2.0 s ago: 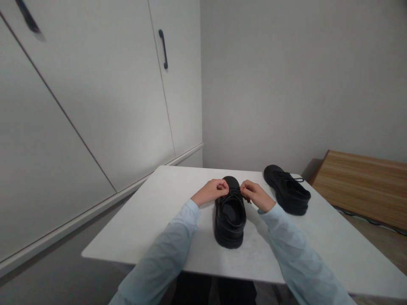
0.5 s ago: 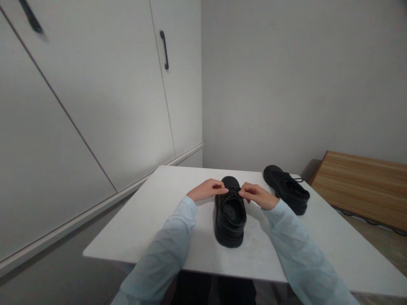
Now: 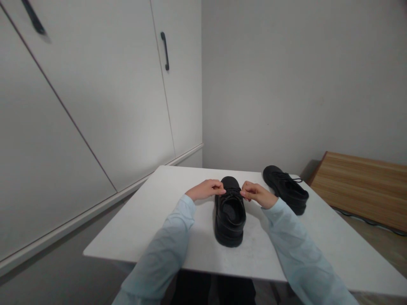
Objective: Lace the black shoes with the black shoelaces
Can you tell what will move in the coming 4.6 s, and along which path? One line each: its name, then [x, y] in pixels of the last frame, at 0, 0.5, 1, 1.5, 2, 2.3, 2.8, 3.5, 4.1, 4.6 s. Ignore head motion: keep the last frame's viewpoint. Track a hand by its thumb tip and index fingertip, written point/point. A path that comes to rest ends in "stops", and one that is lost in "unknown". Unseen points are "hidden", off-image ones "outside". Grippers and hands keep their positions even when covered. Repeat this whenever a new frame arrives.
black shoe: [230, 212] [230, 212] [230, 212] [230, 212] [228, 207] [229, 208] [233, 201] [260, 186] [265, 183] [267, 181]
black shoelace: [233, 192] [232, 194] [232, 194] [232, 194] [232, 193] [232, 194] [235, 186] [260, 175] [266, 174] hidden
left hand: [228, 192]/[221, 195] [225, 196]/[218, 199] [225, 197]/[218, 199] [219, 182]/[217, 189] [217, 186]/[216, 189] stops
right hand: [241, 193]/[247, 201] [241, 196]/[247, 204] [241, 197]/[248, 204] [245, 187]/[247, 190] [218, 234]/[221, 214] [221, 234]/[221, 221] [238, 222]/[234, 203] [267, 197]/[265, 185] [270, 195]/[270, 183] [242, 181]/[236, 174]

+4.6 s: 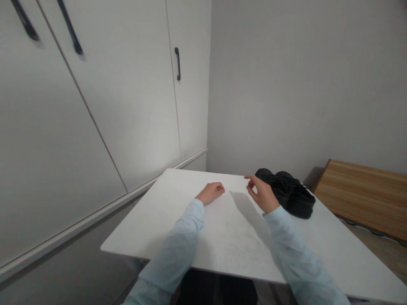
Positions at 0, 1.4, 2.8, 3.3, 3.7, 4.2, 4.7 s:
black shoe: [273, 186] [273, 186] [267, 187] [243, 198] [229, 205] [231, 208] [231, 208]
black shoelace: hidden [270, 178] [268, 180] [245, 185] [232, 193] stops
left hand: [224, 191]/[224, 193] [220, 193]/[221, 195] [212, 193]/[216, 193] [213, 189]/[216, 189] [218, 187]/[220, 185] [228, 199]/[231, 188] [228, 201]/[231, 188]
right hand: [249, 187]/[244, 180] [240, 193]/[235, 187] [267, 196]/[267, 192] [242, 213]/[244, 213] [225, 223]/[227, 223] [239, 201]/[238, 197] [233, 193]/[231, 191]

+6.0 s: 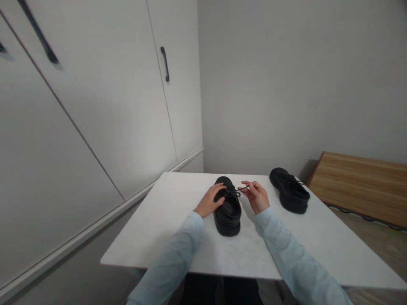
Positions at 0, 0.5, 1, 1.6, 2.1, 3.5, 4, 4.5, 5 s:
black shoelace: [234, 191] [235, 195] [231, 193] [226, 192] [226, 192] [229, 193] stops
left hand: [225, 199]/[227, 188] [225, 199]/[227, 188] [223, 194]/[224, 193] [209, 185]/[210, 186] [206, 183]/[206, 182] [228, 196]/[226, 194] [227, 194]/[224, 191] [227, 193]/[225, 191] [225, 195]/[227, 194]
right hand: [249, 185]/[249, 188] [252, 183]/[254, 188] [241, 189]/[240, 187] [238, 191]/[237, 191] [237, 194]/[232, 188] [234, 197]/[229, 192] stops

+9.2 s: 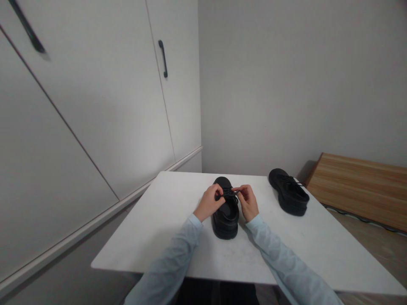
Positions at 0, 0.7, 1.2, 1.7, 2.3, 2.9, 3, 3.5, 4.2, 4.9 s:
left hand: [221, 199]/[222, 196] [223, 194]/[221, 193] [217, 188]/[214, 189] [204, 180]/[211, 195] [222, 188]/[224, 204] [213, 182]/[211, 197] [214, 183]/[212, 197] [221, 189]/[223, 190] [224, 191]/[228, 191] [221, 189]/[227, 190]
right hand: [238, 192]/[239, 191] [235, 195]/[233, 194] [246, 188]/[247, 195] [237, 191]/[237, 192] [232, 194]/[234, 195] [235, 201]/[236, 199] [236, 197]/[238, 197] [239, 189]/[238, 194] [231, 194]/[232, 194] [228, 193]/[231, 194]

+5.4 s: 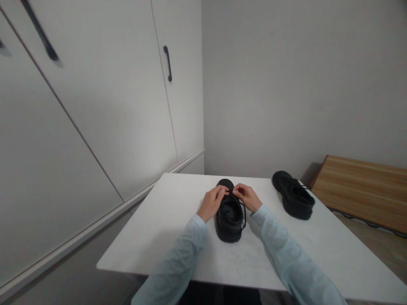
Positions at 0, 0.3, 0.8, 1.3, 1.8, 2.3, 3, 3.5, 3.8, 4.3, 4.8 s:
right hand: [231, 191]/[234, 194] [232, 193]/[234, 192] [234, 191]/[237, 189] [237, 188]/[236, 187] [234, 193]/[238, 192] [240, 187]/[240, 189] [237, 192]/[241, 195] [237, 196]/[240, 197] [239, 194]/[242, 194] [241, 192]/[245, 193] [244, 186]/[247, 187]

